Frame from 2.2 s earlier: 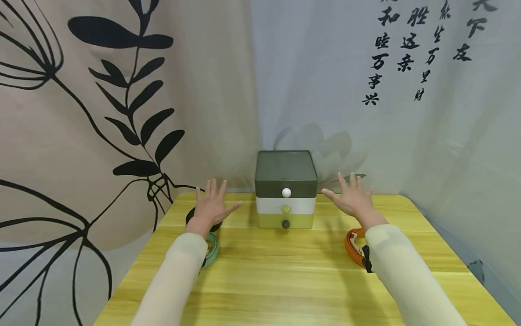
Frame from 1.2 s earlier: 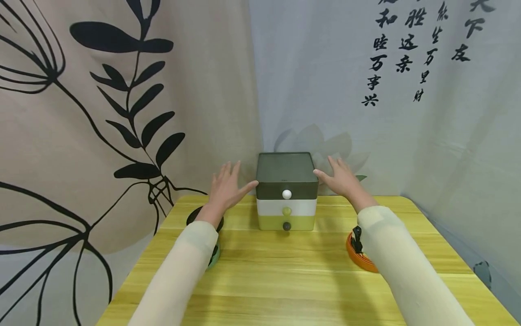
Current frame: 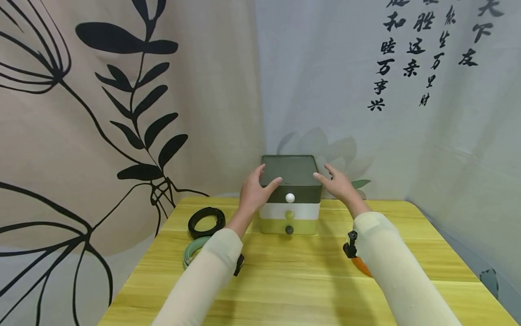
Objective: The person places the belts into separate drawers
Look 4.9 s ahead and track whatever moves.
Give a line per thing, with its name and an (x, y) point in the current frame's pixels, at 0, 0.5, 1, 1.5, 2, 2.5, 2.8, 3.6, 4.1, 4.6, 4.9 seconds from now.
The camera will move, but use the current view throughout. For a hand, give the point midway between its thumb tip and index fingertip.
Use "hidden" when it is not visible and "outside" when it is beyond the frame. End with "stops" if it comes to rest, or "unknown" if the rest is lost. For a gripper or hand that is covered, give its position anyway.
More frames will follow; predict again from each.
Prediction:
left hand: (268, 171) (275, 181) (277, 191) (283, 193) (284, 195) (290, 200) (289, 200) (291, 200) (292, 201) (292, 204) (293, 206)

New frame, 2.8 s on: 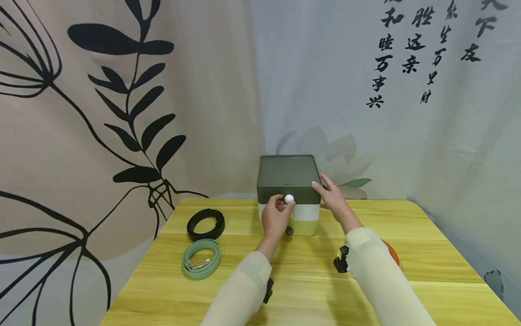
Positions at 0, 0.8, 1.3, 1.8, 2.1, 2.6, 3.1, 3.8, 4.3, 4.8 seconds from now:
dark green drawer with white knob: (289, 196) (289, 196) (290, 196) (289, 198) (290, 201) (291, 204) (290, 206) (291, 209) stops
left hand: (284, 199) (286, 199) (287, 200) (286, 202) (287, 204) (288, 209) (287, 214) (288, 219) (288, 223) (289, 225)

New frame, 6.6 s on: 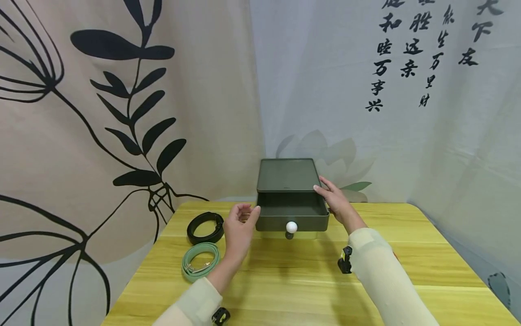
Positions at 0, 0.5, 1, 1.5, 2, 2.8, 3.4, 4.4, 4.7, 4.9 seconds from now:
left hand: (251, 207) (227, 192) (204, 190) (189, 202) (185, 217) (187, 230) (190, 234) (192, 238) stops

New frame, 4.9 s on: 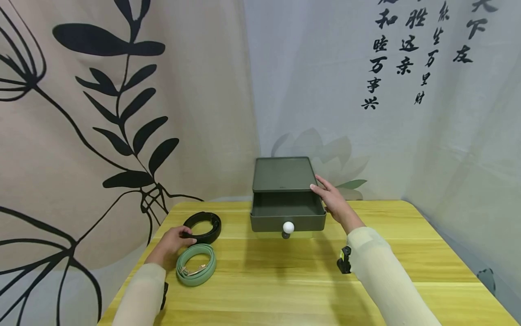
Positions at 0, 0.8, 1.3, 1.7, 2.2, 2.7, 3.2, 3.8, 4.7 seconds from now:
coiled black belt: (202, 227) (204, 223) (206, 207) (209, 196) (229, 183) (265, 190) (284, 202) (286, 208) (286, 206)
left hand: (189, 238) (192, 230) (191, 216) (192, 205) (209, 193) (242, 197) (259, 207) (262, 210) (266, 206)

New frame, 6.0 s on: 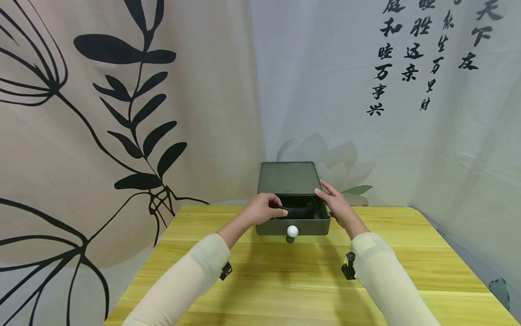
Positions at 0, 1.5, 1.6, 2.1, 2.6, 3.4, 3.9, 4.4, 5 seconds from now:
coiled black belt: (293, 209) (304, 214) stops
left hand: (279, 210) (283, 206) (284, 209) (284, 218) (285, 230) (289, 240) (291, 239) (292, 236) (294, 232)

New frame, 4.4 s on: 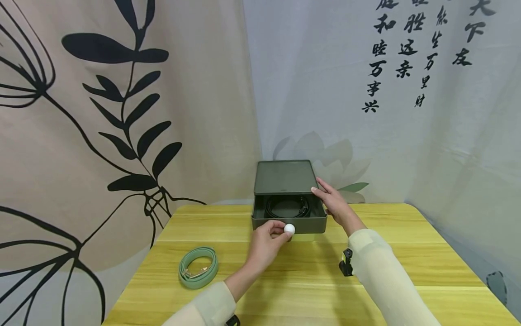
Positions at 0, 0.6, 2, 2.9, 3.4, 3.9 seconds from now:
dark green drawer with white knob: (289, 222) (291, 219) (289, 208) (287, 204) stops
left hand: (285, 230) (287, 225) (285, 213) (283, 208) stops

